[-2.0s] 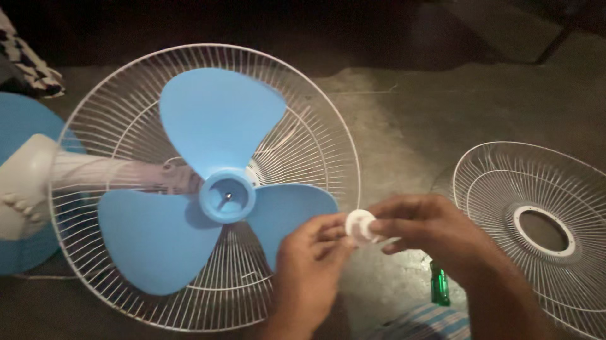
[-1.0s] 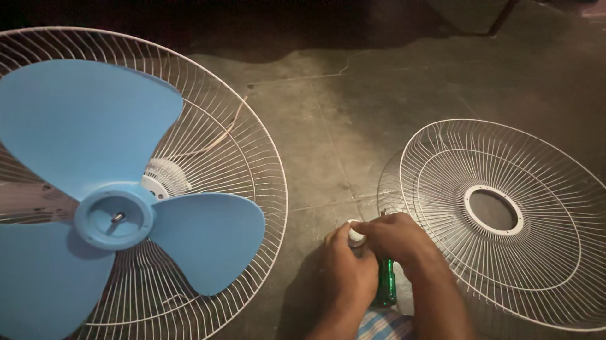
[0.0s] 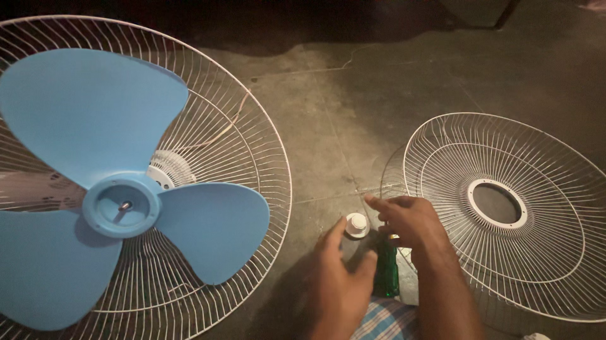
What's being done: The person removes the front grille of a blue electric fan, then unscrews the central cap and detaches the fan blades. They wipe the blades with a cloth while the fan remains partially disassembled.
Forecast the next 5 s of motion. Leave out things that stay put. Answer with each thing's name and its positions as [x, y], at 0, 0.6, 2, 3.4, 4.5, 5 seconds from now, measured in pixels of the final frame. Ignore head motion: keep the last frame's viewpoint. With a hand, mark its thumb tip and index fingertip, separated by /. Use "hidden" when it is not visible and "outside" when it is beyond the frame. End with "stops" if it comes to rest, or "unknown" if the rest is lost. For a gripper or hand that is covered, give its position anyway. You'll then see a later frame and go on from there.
blue three-blade fan propeller: [122, 206] [122, 206] [142, 209] [144, 215] [142, 218] [140, 224]
left hand: [373, 254]/[342, 215] [183, 252]/[154, 207] [149, 229]/[129, 202] [161, 230]/[129, 213] [160, 231]/[129, 218] [162, 235]/[126, 221]
right hand: [370, 200]/[385, 208] [370, 199]/[383, 205] [130, 214]/[158, 174] [163, 224]/[186, 192] [162, 229]/[185, 194] [162, 232]/[182, 199]

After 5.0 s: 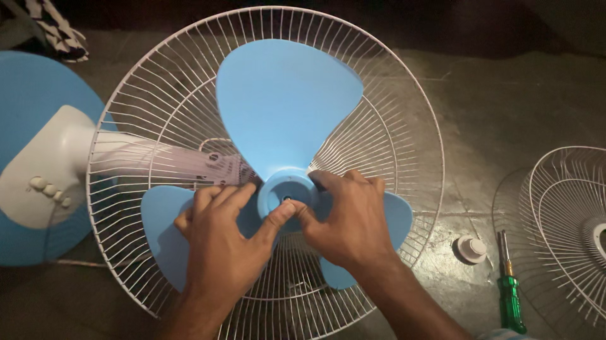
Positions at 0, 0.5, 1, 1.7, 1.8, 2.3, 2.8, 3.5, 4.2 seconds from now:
blue three-blade fan propeller: [288, 197] [289, 199] [288, 198] [288, 200] [289, 200] [291, 202] [295, 205] [307, 274] [248, 239]
left hand: [298, 211]/[256, 193] [290, 207]/[257, 193] [289, 208]/[253, 195] [287, 207]/[257, 190] [287, 207]/[258, 194] [282, 208]/[258, 193] [284, 208]/[256, 190] [298, 287]/[286, 250] [230, 255]/[235, 231]
right hand: [292, 208]/[307, 179] [295, 206]/[308, 180] [292, 205]/[308, 174] [291, 207]/[306, 180] [291, 206]/[305, 185] [295, 204]/[309, 182] [298, 209]/[310, 182] [319, 264]/[323, 254] [392, 209]/[433, 183]

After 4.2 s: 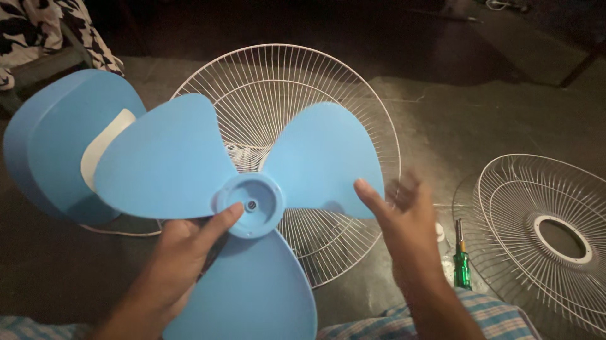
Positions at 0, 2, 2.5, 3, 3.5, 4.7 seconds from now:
blue three-blade fan propeller: [250, 205] [266, 216] [267, 220] [266, 222] [261, 223] [260, 232]
small crumpled white cloth: hidden outside [539, 297] [465, 236] [390, 176] [386, 185]
left hand: [237, 213]/[239, 202] [284, 253]/[256, 178] [281, 256]/[260, 186] [276, 260]/[257, 189] [269, 258]/[258, 188] [280, 272]/[278, 201]
right hand: [362, 183]/[397, 169] [439, 233]/[446, 229] unknown

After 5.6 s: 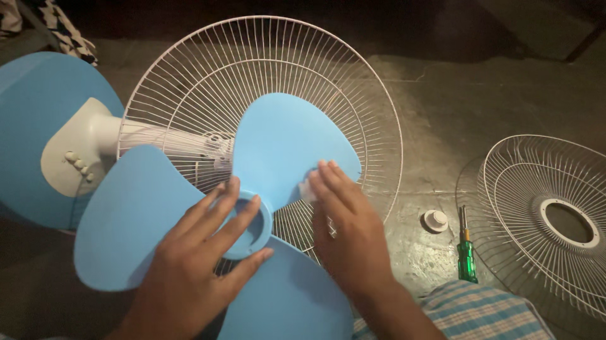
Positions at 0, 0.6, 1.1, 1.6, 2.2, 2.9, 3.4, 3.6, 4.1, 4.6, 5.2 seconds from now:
blue three-blade fan propeller: [241, 225] [245, 228] [241, 223] [242, 222] [251, 231] [251, 228] [255, 234] stops
small crumpled white cloth: [308, 190] [287, 210] [310, 189] [342, 176] [313, 186] [357, 171] [320, 179] [300, 192] [347, 167] [293, 188] [331, 171]
left hand: [266, 258]/[255, 201] [265, 262]/[263, 214] [263, 255]/[246, 198] [267, 256]/[248, 198] [273, 267]/[260, 207] [272, 266]/[257, 208] [275, 268]/[264, 213] [275, 268]/[265, 212] [278, 267]/[266, 215] [275, 273]/[269, 217] [275, 271]/[269, 201]
right hand: [317, 203]/[310, 174] [291, 223]/[283, 199] [315, 198]/[307, 187] [347, 178]/[341, 162] [291, 218]/[277, 196] [352, 176]/[354, 157] [299, 214]/[287, 186] [299, 228]/[277, 202] [347, 177]/[345, 160] [304, 209]/[294, 178] [338, 182]/[336, 166]

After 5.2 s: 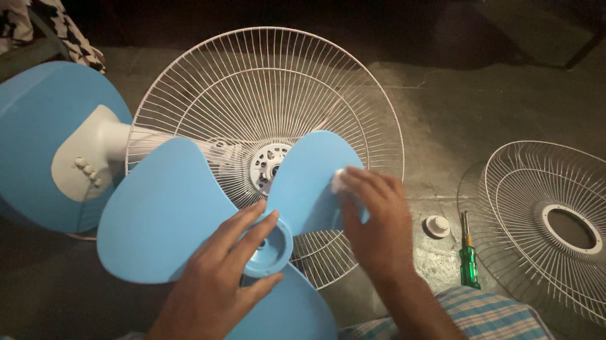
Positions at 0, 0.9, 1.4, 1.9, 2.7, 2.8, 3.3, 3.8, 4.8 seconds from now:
blue three-blade fan propeller: [261, 245] [243, 219] [237, 229] [233, 227] [237, 230] [235, 229] [237, 232] [242, 234] [247, 239]
small crumpled white cloth: [340, 181] [365, 188] [359, 193] [339, 187] [304, 196] [317, 190] [316, 187] [287, 203] hidden
left hand: [283, 280]/[278, 210] [272, 254]/[222, 187] [266, 250]/[221, 198] [261, 248]/[214, 198] [262, 253]/[221, 197] [259, 255]/[219, 198] [260, 256]/[224, 201] [263, 261]/[231, 203] [266, 265]/[241, 206]
right hand: [345, 191]/[342, 175] [362, 194]/[366, 179] [355, 198]/[358, 188] [336, 198]/[342, 180] [318, 214]/[304, 187] [330, 208]/[317, 182] [324, 209]/[314, 182] [305, 225]/[287, 199] [305, 233]/[285, 191]

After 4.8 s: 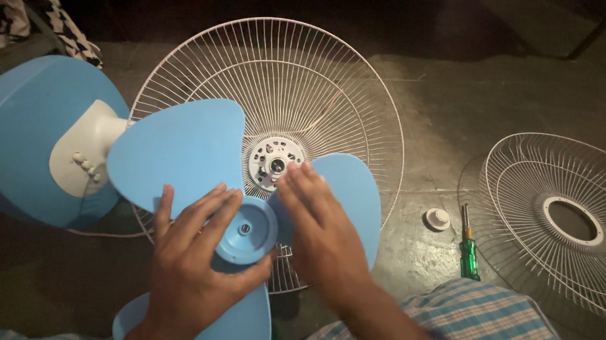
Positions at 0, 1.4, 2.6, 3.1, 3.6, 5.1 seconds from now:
blue three-blade fan propeller: [244, 229] [236, 226] [232, 219] [254, 219] [258, 224] [249, 234]
left hand: [264, 255]/[238, 197] [255, 252]/[226, 196] [258, 239]/[216, 188] [279, 268]/[240, 181] [267, 268]/[267, 189] [257, 269]/[275, 213]
right hand: [303, 224]/[282, 181] [284, 240]/[265, 194] [286, 233]/[269, 194] [304, 217]/[284, 190] [306, 215]/[286, 191] [333, 183]/[333, 160]

